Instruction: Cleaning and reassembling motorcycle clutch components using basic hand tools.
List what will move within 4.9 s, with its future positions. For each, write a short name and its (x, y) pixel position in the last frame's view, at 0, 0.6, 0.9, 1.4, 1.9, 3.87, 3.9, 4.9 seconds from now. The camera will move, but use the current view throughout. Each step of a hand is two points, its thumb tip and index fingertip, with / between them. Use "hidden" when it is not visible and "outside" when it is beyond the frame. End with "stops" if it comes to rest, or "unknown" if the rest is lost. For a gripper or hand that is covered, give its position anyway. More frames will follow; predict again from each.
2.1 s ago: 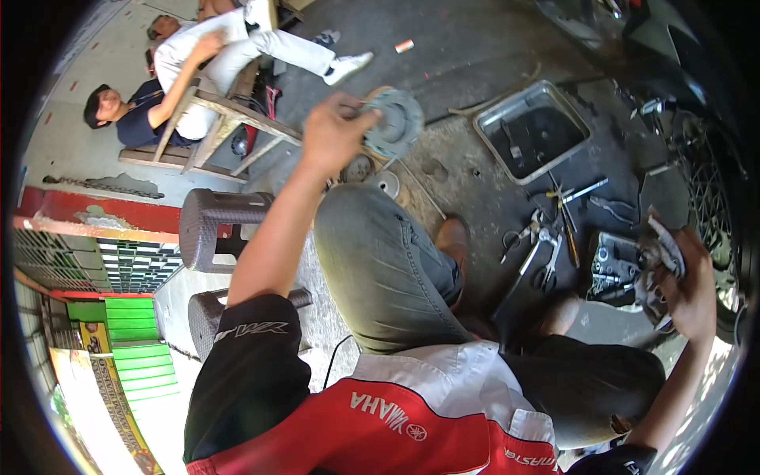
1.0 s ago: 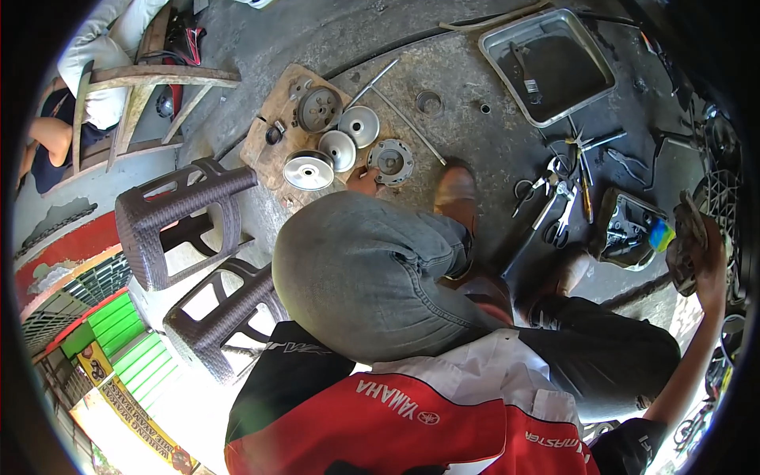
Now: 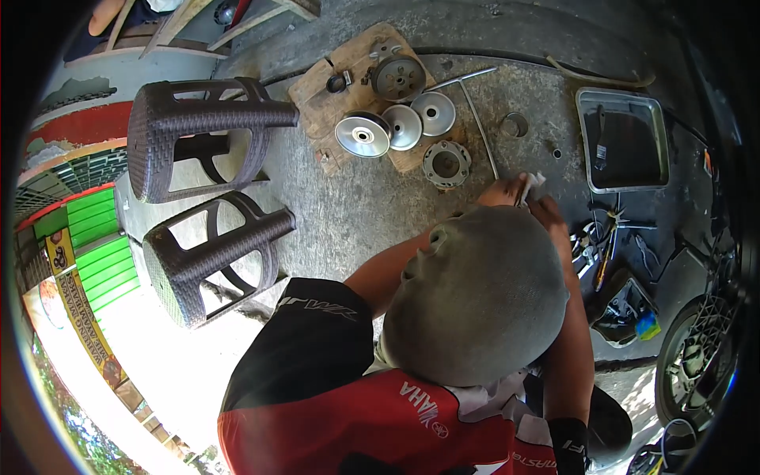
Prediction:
grey cleaning rag: (531, 190) (605, 226) (696, 285) (696, 311) (719, 324) (708, 309) (706, 308) (702, 291)
double-disc pulley with steel hub: (362, 134) (362, 134) (364, 129) (365, 68) hidden hidden hidden hidden
left hand: (523, 184)/(518, 173) (456, 141)/(432, 133) (395, 133)/(328, 125) (336, 95)/(361, 52) unknown
right hand: (525, 226)/(528, 194) (622, 238)/(620, 220) (694, 304)/(696, 270) (704, 344)/(708, 308) unknown

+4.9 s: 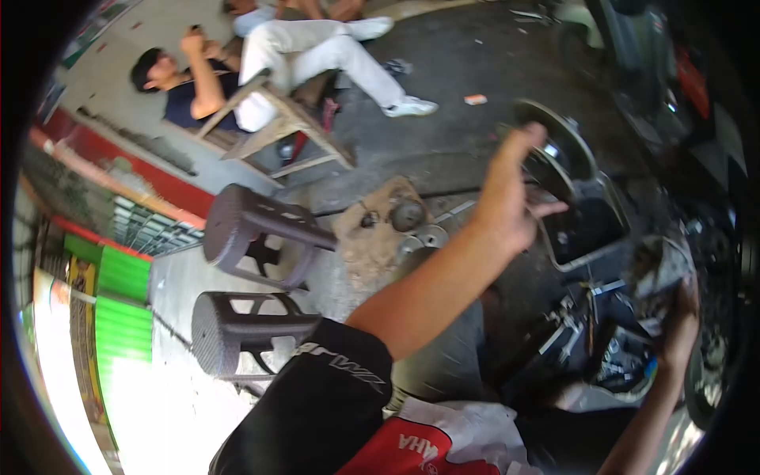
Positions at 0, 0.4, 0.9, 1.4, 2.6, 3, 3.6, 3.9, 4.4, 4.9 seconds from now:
grey cleaning rag: (657, 275) (658, 269) (637, 302) (605, 320) (601, 308) (636, 291) (629, 248) (630, 238) (621, 263) (643, 276)
double-disc pulley with steel hub: (550, 152) (551, 149) (598, 172) (562, 146) (576, 131) (588, 145) (582, 138) (625, 171) (643, 195) (662, 216)
left hand: (535, 129)/(536, 131) (531, 125)/(536, 147) (579, 149)/(573, 151) (539, 129)/(551, 139) (538, 108)/(580, 122) (563, 124)/(582, 139) (547, 119)/(577, 134) (607, 156)/(620, 160) (631, 209)/(629, 163) (647, 231)/(654, 185)
right hand: (683, 279)/(680, 263) (697, 266)/(678, 245) (681, 285)/(655, 270) (621, 313)/(621, 285) (619, 293)/(622, 269) (660, 258)/(649, 257) (663, 228)/(648, 219) (638, 241)/(631, 216) (643, 244)/(631, 217) (663, 268)/(641, 220)

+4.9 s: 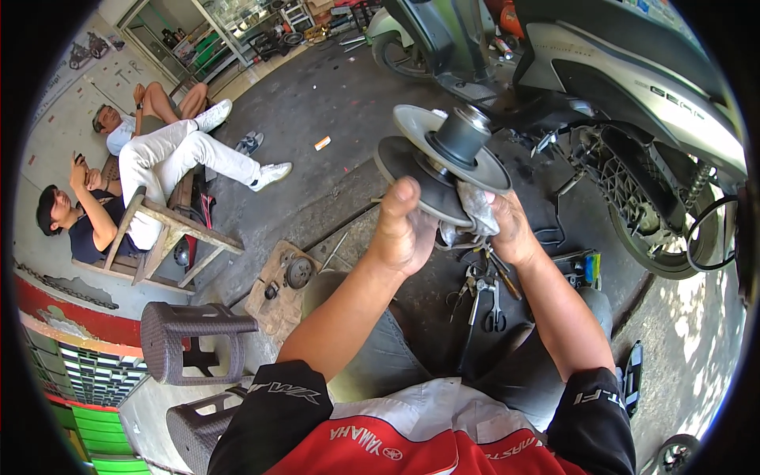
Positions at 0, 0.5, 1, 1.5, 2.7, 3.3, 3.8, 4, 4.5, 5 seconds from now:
grey cleaning rag: (475, 214) (494, 213) (501, 214) (502, 216) (513, 215) (498, 210) (493, 220) (493, 218) (484, 225) (479, 229)
double-disc pulley with steel hub: (442, 160) (453, 158) (472, 163) (472, 164) (471, 153) (467, 147) (464, 156) (471, 157) (462, 157) (458, 163)
left hand: (405, 184)/(438, 140) (448, 189)/(432, 130) (449, 170)/(450, 137) (452, 168)/(447, 125) (476, 202)/(436, 118) (492, 203)/(413, 112) (475, 197)/(421, 117) (444, 174)/(454, 138) (457, 198)/(425, 134) (477, 210)/(424, 130)
right hand: (484, 196)/(454, 173) (517, 186)/(488, 171) (530, 188)/(501, 171) (530, 193)/(503, 171) (536, 190)/(503, 172) (519, 178)/(494, 166) (517, 189)/(497, 177) (516, 187)/(492, 177) (506, 189)/(483, 180) (496, 191)/(470, 186)

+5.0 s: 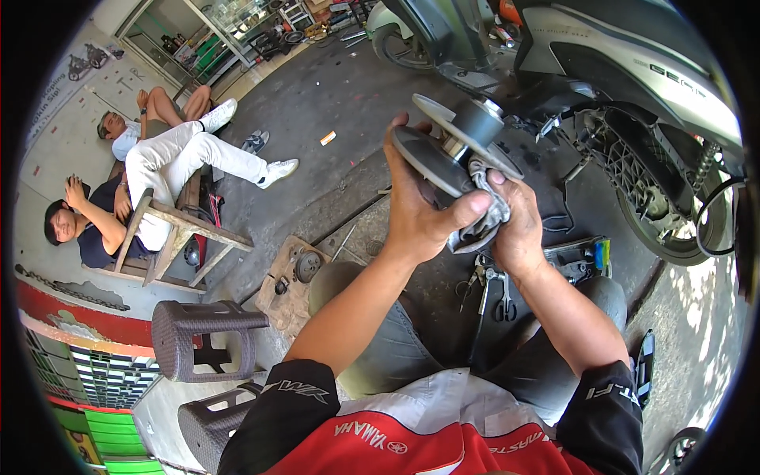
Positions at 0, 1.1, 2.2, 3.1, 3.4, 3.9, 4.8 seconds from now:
grey cleaning rag: (481, 211) (481, 202) (482, 192) (501, 206) (480, 218) (528, 129) (499, 247)
double-disc pulley with steel hub: (455, 144) (456, 138) (464, 132) (467, 145) (456, 154) (430, 184) (448, 210)
left hand: (474, 189)/(421, 114) (389, 129)/(458, 128) (459, 178)/(430, 102) (415, 140)/(480, 133) (413, 142)/(458, 146) (450, 204)/(397, 150) (463, 261)/(423, 175)
right hand: (497, 172)/(471, 169) (496, 168)/(466, 171) (498, 186)/(477, 165) (515, 178)/(494, 172) (486, 186)/(478, 163) (506, 187)/(514, 138) (493, 194)/(455, 211)

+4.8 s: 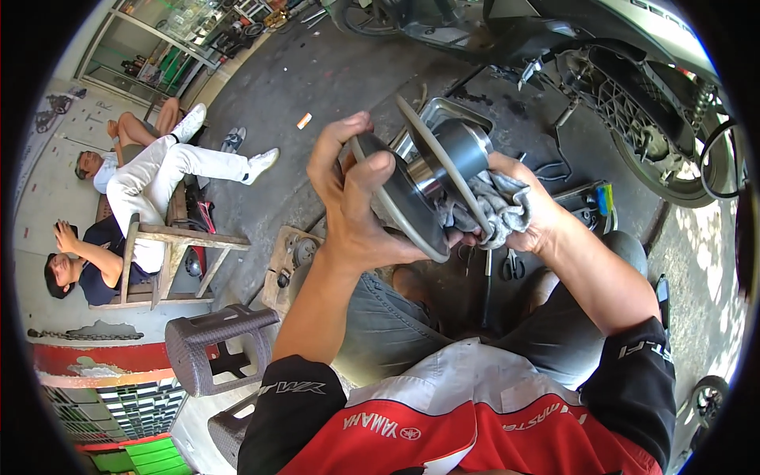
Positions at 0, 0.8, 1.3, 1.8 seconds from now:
grey cleaning rag: (493, 208) (465, 200) (488, 190) (528, 134)
double-disc pulley with steel hub: (425, 176) (424, 210) (450, 192) (433, 166)
left hand: (455, 229)/(383, 141) (370, 180)/(415, 134) (463, 225)/(425, 139) (413, 151)/(451, 147)
right hand: (478, 150)/(437, 175) (445, 175)/(430, 176) (459, 169)/(457, 177) (518, 83)/(497, 108)

